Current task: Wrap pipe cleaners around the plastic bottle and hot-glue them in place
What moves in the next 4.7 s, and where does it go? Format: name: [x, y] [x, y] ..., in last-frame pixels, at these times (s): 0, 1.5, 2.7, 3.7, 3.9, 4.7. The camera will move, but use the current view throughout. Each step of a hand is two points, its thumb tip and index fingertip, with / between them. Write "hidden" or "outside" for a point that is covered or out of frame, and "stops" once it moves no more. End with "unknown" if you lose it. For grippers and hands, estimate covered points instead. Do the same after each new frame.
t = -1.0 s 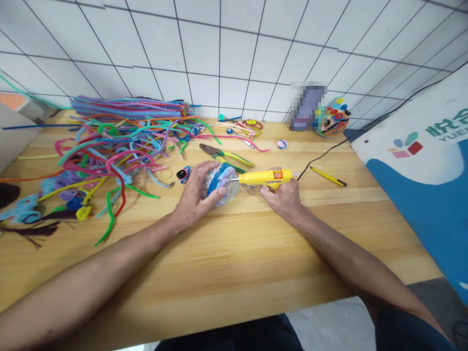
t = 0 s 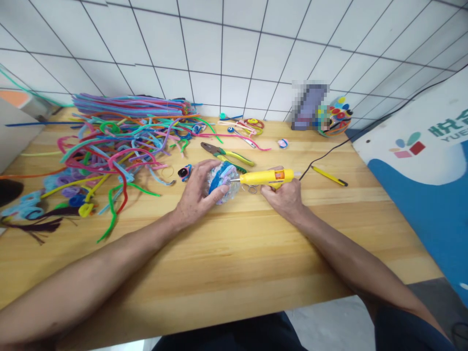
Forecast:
yellow hot glue gun: [269, 177] [263, 195] [260, 198] [258, 201] [258, 199] [263, 198]
right hand: [267, 184]/[262, 177] [261, 191]/[254, 188] [258, 191]/[251, 186] [256, 196]/[252, 192] [255, 195]/[252, 191] [260, 196]/[253, 187]

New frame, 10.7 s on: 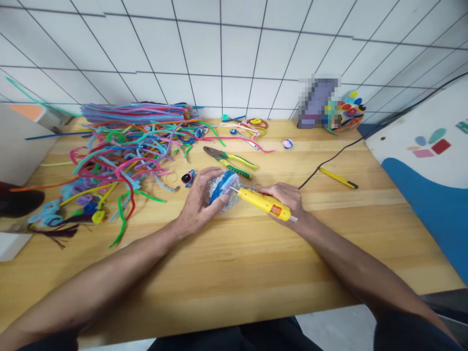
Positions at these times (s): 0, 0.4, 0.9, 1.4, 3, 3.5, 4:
yellow hot glue gun: [266, 204] [267, 203] [270, 202] [269, 204] [298, 153] [312, 125] hidden
right hand: [262, 201]/[257, 197] [262, 199]/[258, 196] [263, 198]/[260, 195] [261, 202]/[257, 196] [287, 161]/[290, 163] [304, 136]/[306, 137] unknown

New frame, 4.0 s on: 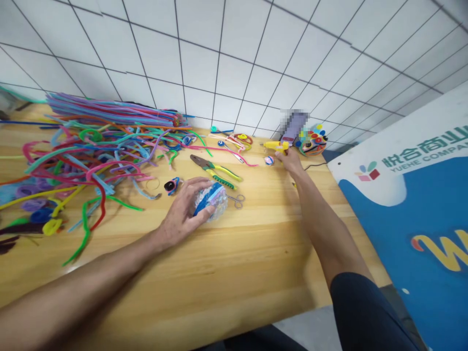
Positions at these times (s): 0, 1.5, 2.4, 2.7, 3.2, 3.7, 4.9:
small metal scissors: [236, 200] [226, 210] [227, 210] [226, 209] [226, 209] [229, 211] [229, 212]

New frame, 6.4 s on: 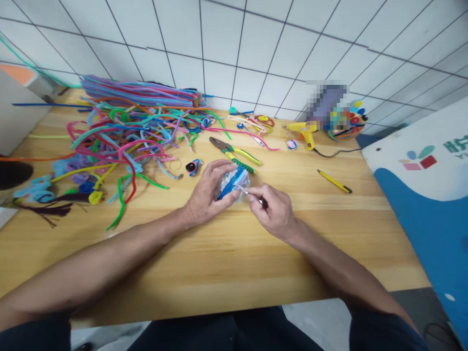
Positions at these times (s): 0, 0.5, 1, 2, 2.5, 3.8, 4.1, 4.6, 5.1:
small metal scissors: [252, 195] [253, 195] [254, 196] [253, 196] [253, 197] [263, 187] [266, 188] [267, 192] [272, 190]
right hand: [252, 196]/[241, 193] [253, 195]/[244, 193] [252, 197]/[246, 193] [248, 196]/[244, 195] [248, 196]/[243, 196] [262, 180]/[262, 183] [262, 180]/[268, 191] [264, 176]/[259, 181] [280, 167]/[266, 183]

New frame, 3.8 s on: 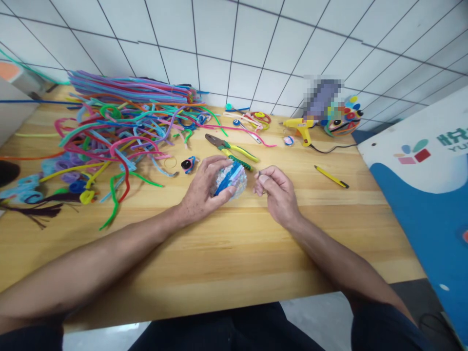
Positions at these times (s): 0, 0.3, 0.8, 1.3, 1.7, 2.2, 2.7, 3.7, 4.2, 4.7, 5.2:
small metal scissors: [260, 182] [262, 183] [263, 187] [268, 186] [259, 182] [252, 191] stops
right hand: [258, 176]/[258, 179] [258, 176]/[264, 186] [260, 171]/[255, 177] [276, 161]/[263, 179] [255, 180]/[250, 170] [246, 190]/[238, 186] [247, 189]/[239, 186] [250, 190]/[239, 186] [249, 190]/[239, 186] stops

